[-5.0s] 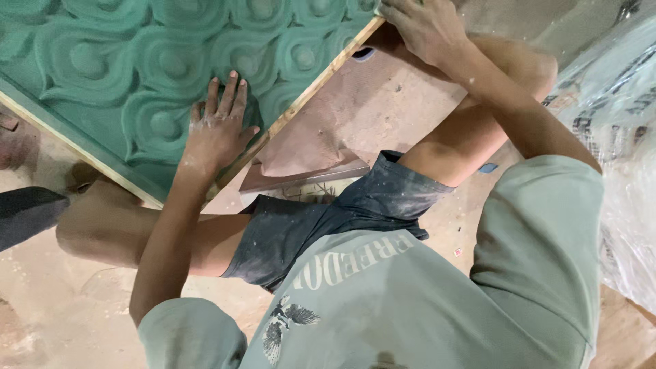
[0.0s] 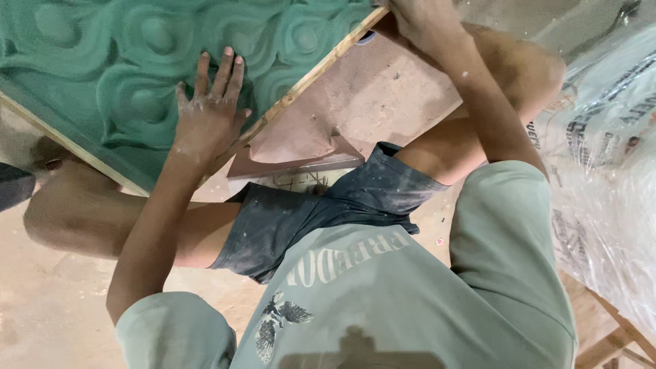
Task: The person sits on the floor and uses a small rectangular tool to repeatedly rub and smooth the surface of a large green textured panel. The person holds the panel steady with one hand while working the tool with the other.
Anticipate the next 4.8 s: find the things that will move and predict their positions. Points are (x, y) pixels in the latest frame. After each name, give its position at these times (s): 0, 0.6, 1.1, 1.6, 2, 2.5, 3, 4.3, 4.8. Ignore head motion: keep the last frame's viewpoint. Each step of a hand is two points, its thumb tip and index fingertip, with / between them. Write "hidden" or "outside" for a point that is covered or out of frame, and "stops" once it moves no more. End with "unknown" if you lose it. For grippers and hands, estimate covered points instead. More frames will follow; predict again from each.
small pale rectangular sandpaper piece: hidden hidden outside outside (341, 3) (351, 4) hidden hidden outside

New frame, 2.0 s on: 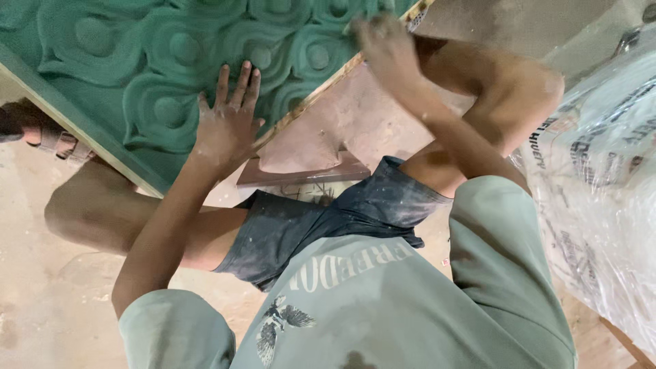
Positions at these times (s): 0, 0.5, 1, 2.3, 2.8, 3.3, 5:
small pale rectangular sandpaper piece: (354, 29) (363, 30) hidden hidden (358, 12) hidden hidden
right hand: (370, 32)/(373, 12) (386, 38)/(370, 21) (375, 32)/(365, 16) (378, 35)/(367, 10) (379, 25)/(355, 4) unknown

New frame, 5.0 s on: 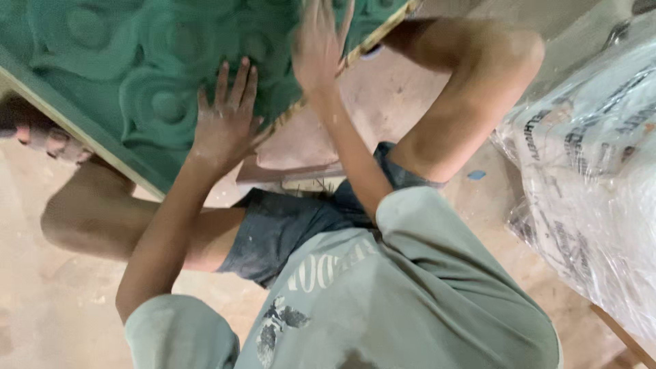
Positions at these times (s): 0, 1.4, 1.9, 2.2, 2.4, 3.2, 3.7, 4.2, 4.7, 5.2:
small pale rectangular sandpaper piece: hidden hidden hidden hidden (311, 7) hidden hidden outside outside outside
right hand: (308, 12)/outside (322, 19)/outside (320, 23)/outside (325, 6)/outside (331, 9)/outside unknown

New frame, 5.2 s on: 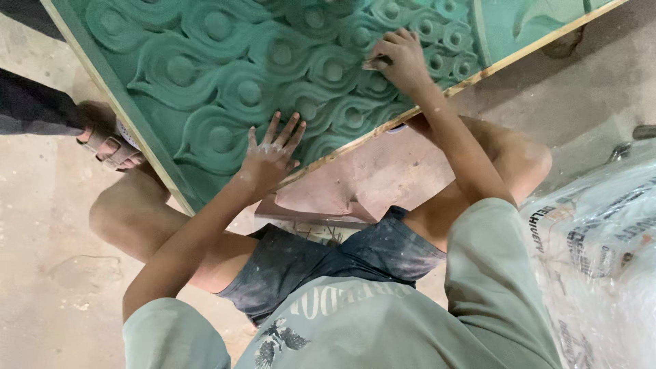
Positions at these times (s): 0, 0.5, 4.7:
right hand: (372, 63)/(380, 53) (370, 65)/(380, 56) (406, 112)/(406, 91)

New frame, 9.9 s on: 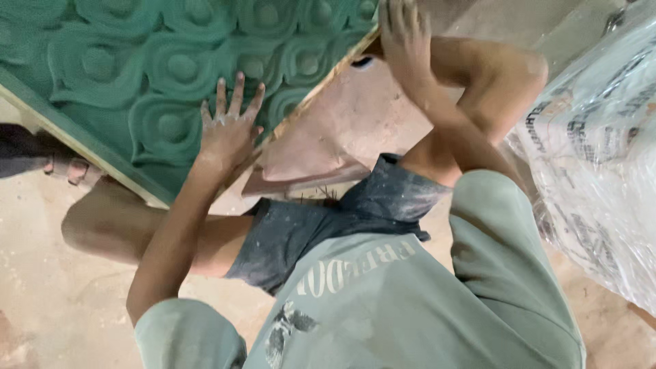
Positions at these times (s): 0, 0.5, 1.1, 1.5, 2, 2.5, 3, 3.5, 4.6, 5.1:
small pale rectangular sandpaper piece: hidden hidden (381, 30) (378, 11) (370, 21) (361, 16) (362, 9) hidden (380, 18) (369, 26)
right hand: (369, 48)/outside (378, 36)/(386, 9) (377, 43)/(364, 7) (358, 51)/outside (365, 52)/outside (366, 28)/outside (377, 17)/outside (404, 14)/outside (388, 15)/(373, 10) (377, 40)/(377, 24)

